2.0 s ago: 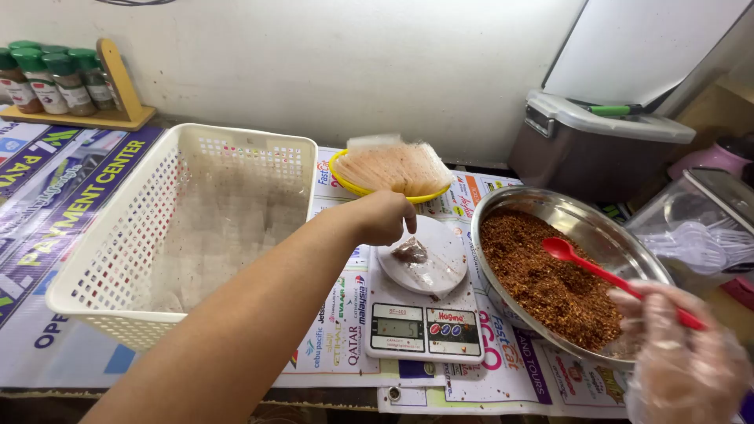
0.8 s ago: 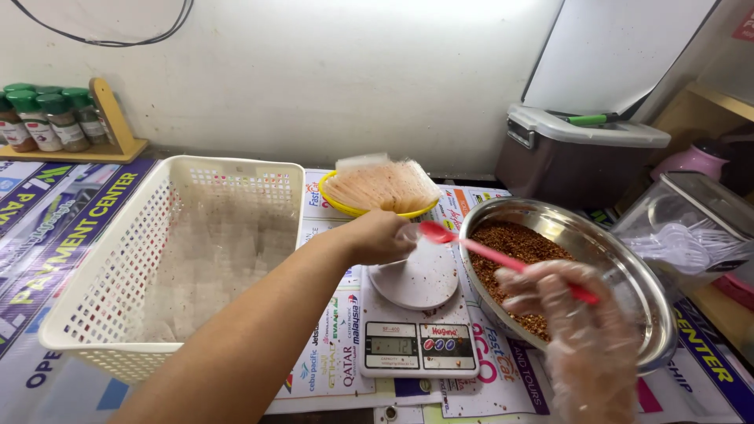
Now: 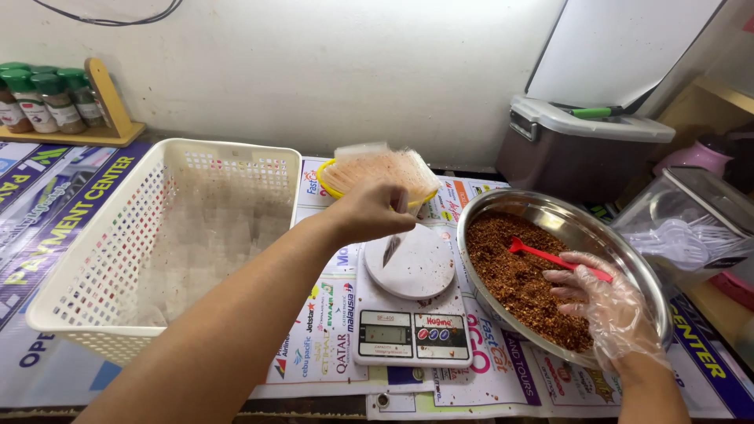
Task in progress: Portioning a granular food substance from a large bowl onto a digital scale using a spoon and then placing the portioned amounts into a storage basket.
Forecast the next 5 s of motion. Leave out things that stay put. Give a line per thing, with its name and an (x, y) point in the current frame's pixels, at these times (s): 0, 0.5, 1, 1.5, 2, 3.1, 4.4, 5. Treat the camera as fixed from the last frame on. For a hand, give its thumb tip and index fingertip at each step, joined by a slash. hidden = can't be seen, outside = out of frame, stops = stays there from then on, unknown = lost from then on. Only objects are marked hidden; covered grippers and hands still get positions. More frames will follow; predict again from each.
small clear plastic sachet: (396, 236) (381, 242) (392, 236) (390, 236) (395, 238) (400, 229) (226, 227) hidden
left hand: (405, 223)/(389, 218) (401, 233)/(392, 228) (390, 230)/(397, 210) (390, 232)/(399, 230) (387, 240)/(396, 243) (387, 222)/(391, 231) (213, 215)/(228, 221) (244, 220)/(259, 218)

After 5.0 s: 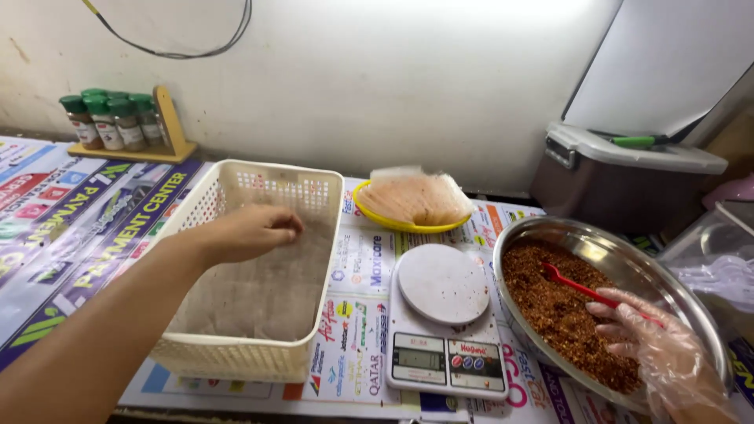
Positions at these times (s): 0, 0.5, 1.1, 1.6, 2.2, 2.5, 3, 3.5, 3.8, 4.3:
left hand: (289, 238)/(302, 237) (305, 244)/(308, 247) (279, 234)/(288, 231) (277, 250)/(290, 250) (281, 237)/(295, 232) (294, 241)/(298, 227) (389, 189)/(398, 190) (389, 217)/(399, 217) (396, 215)/(399, 213) (382, 216)/(393, 221)

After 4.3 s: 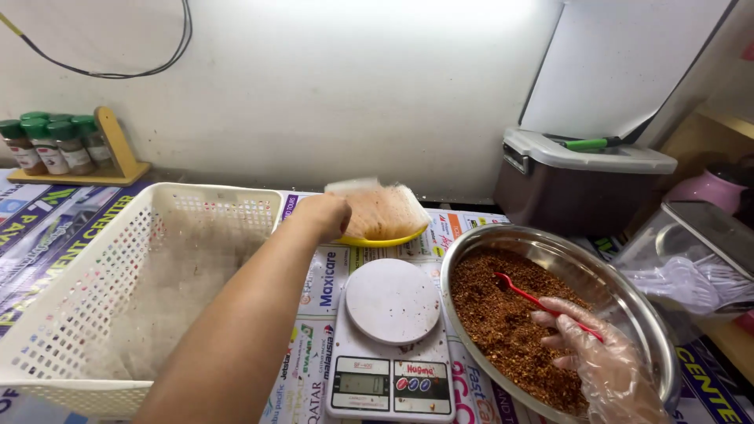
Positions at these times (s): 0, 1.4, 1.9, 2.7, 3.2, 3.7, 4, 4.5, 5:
red plastic spoon: (548, 309) (553, 307) (590, 332) (468, 312) (485, 322) (501, 322) (493, 327) (556, 324) (642, 365)
small clear plastic sachet: hidden hidden (375, 254) (408, 302) (409, 315) (411, 322) (414, 333) (409, 314) (393, 285)
left hand: (328, 230)/(340, 234) (357, 207)/(347, 202) (388, 251)/(381, 239) (394, 312)/(401, 294) (386, 336)/(396, 332) (374, 347)/(402, 332) (374, 349)/(401, 340) (371, 330)/(394, 305) (374, 311)/(388, 283)
right hand: (561, 320)/(544, 301) (572, 320)/(555, 300) (632, 334)/(599, 326) (488, 311)/(465, 301) (524, 322)/(500, 315) (556, 313)/(527, 312) (546, 318)/(520, 317) (627, 327)/(585, 324) (731, 373)/(698, 368)

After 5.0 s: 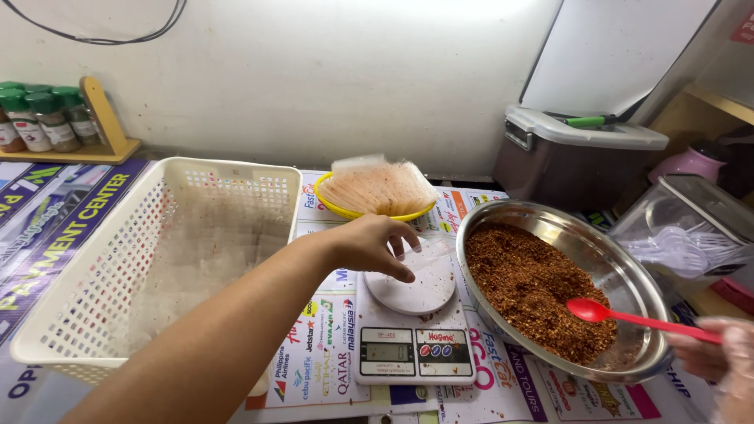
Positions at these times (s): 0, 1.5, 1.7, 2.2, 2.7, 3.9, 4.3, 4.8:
red plastic spoon: (650, 323) (562, 294) (600, 289) (617, 294) (598, 296) (576, 271) (506, 254) (512, 254)
small clear plastic sachet: (425, 254) (428, 256) (429, 250) (433, 252) (427, 260) (428, 261) (429, 263) (406, 255)
left hand: (410, 280)/(417, 253) (414, 277)/(415, 258) (417, 275)/(414, 255) (419, 273)/(416, 256) (410, 280)/(420, 254) (408, 282)/(419, 255) (411, 287)/(423, 260) (394, 277)/(421, 249)
right hand: (734, 325)/(701, 323) (586, 291)/(573, 288) (651, 294)/(625, 290) (662, 296)/(637, 298) (631, 294)/(613, 296) (622, 274)/(597, 269) (551, 242)/(525, 244) (558, 257)/(535, 248)

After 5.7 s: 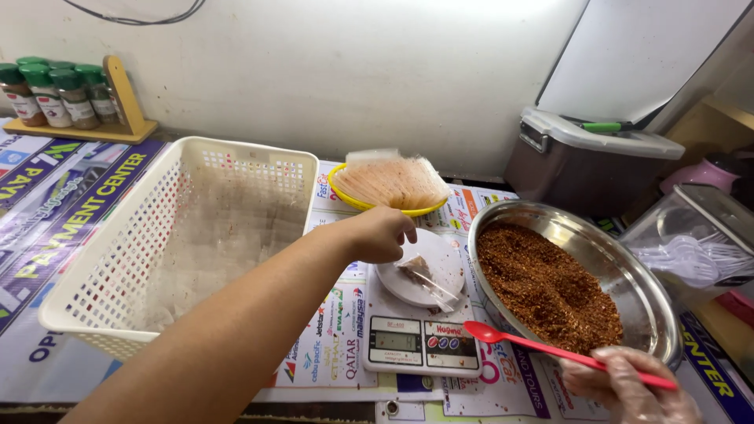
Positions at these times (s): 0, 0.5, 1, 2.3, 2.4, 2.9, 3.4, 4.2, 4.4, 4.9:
red plastic spoon: (565, 355) (555, 337) (521, 289) (563, 269) stops
small clear plastic sachet: (426, 280) (426, 280) (423, 271) (408, 241) (407, 244) (413, 241) (414, 241) (417, 227) (422, 230) (412, 228)
left hand: (391, 248)/(413, 246) (398, 253)/(413, 252) (403, 279)/(429, 249) (413, 225)/(398, 225) (412, 225)/(404, 224) (433, 238)/(427, 229) (425, 237)/(428, 236) (429, 236)/(430, 232) (434, 232)/(435, 229) (427, 229)/(432, 230)
right hand: (610, 358)/(599, 354) (603, 344)/(594, 341) (565, 291)/(552, 286) (583, 272)/(576, 264) (585, 269)/(572, 267) (590, 273)/(577, 270) stops

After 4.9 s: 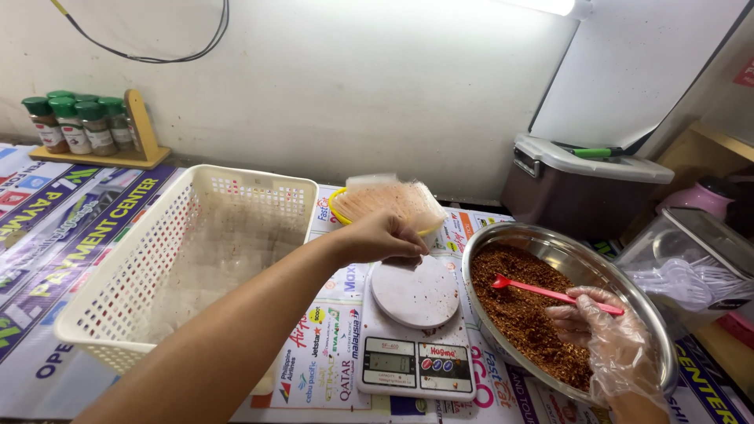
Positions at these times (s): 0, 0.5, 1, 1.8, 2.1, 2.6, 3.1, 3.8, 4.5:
small clear plastic sachet: (406, 252) (401, 264) (401, 264) (412, 197) (286, 168) (200, 247) (223, 242) hidden hidden
left hand: (421, 253)/(426, 254) (402, 256)/(411, 253) (410, 252)/(410, 261) (417, 185)/(412, 189) (295, 152)/(289, 156) (210, 232)/(217, 236) (210, 231)/(233, 229) (202, 246)/(211, 256) (307, 205)/(313, 210)

